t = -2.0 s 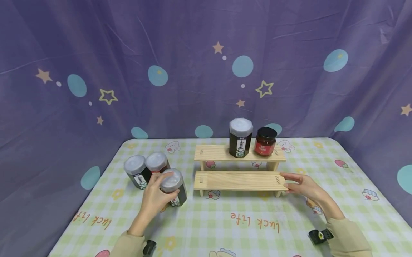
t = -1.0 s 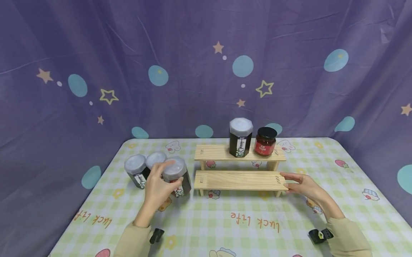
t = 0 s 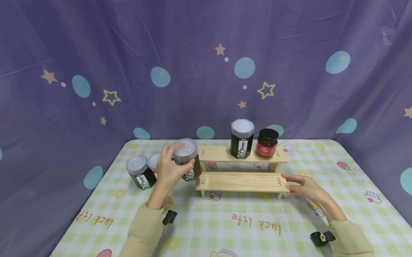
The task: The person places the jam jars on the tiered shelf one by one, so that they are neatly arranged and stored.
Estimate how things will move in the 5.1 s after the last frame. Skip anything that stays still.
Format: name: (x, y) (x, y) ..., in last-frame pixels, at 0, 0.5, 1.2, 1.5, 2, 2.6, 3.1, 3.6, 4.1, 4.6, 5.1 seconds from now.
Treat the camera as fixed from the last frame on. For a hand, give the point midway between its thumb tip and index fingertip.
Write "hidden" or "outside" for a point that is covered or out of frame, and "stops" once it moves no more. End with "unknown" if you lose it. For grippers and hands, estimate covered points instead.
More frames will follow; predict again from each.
dark jam jar with pink label and silver lid: (187, 160) (196, 151) (208, 143) (211, 141) (216, 140) (219, 139) stops
left hand: (184, 152) (194, 142) (206, 134) (210, 133) (215, 132) (218, 131) (218, 131) (218, 131) (212, 132) (205, 140) (191, 150)

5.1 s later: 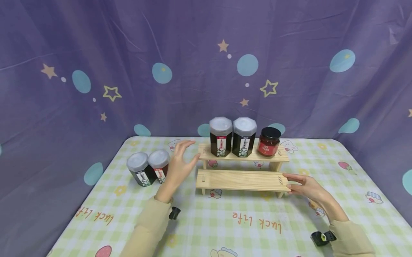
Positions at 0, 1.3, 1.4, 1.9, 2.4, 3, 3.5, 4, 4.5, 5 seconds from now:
left hand: (192, 148) (144, 162) (142, 163) (137, 164) stops

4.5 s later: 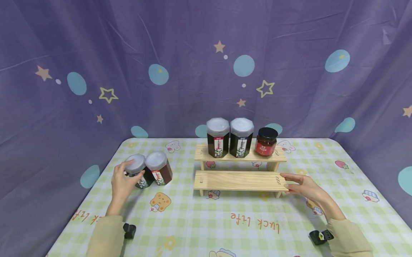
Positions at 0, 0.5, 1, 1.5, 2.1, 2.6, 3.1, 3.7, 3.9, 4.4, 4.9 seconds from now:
dark jam jar with purple label and silver lid: (138, 171) (138, 172) (137, 176) (136, 178) (134, 178) (141, 178) (158, 174) (179, 173) (185, 172) (202, 171) (216, 171)
left hand: (133, 167) (134, 166) (132, 169) (130, 171) (128, 172) (135, 172) (153, 170) (175, 167) (182, 167) (200, 166) (215, 166)

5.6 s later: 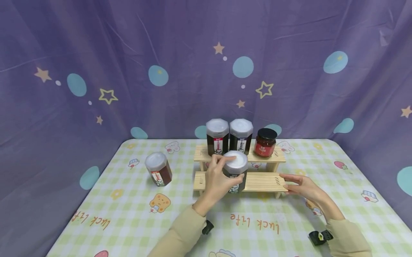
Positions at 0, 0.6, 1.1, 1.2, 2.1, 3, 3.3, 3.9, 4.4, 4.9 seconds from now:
dark jam jar with purple label and silver lid: (235, 172) (249, 171) (258, 170) (259, 170) (266, 170) stops
left hand: (234, 167) (248, 166) (257, 164) (259, 164) (267, 166) (260, 166) (251, 168) (228, 168) (205, 167) (184, 167)

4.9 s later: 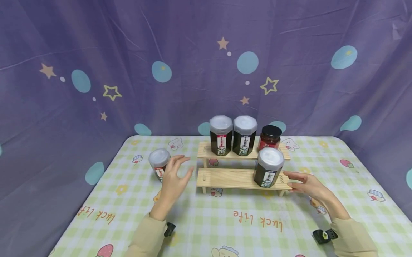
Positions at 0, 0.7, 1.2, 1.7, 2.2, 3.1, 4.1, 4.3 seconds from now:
left hand: (187, 164) (164, 161) (158, 159) (155, 159) (156, 159) (156, 159) (158, 160) (159, 161)

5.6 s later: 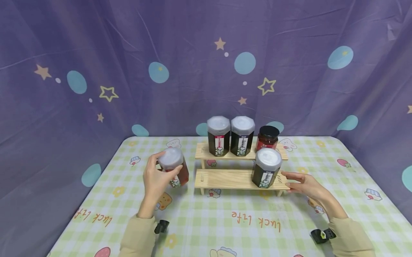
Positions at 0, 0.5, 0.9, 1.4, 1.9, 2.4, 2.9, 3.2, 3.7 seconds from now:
red jam jar with silver lid: (174, 168) (183, 167) (193, 167) (205, 166) (213, 167) (221, 167) stops
left hand: (167, 159) (178, 159) (189, 158) (201, 158) (210, 158) (218, 159) (222, 159) stops

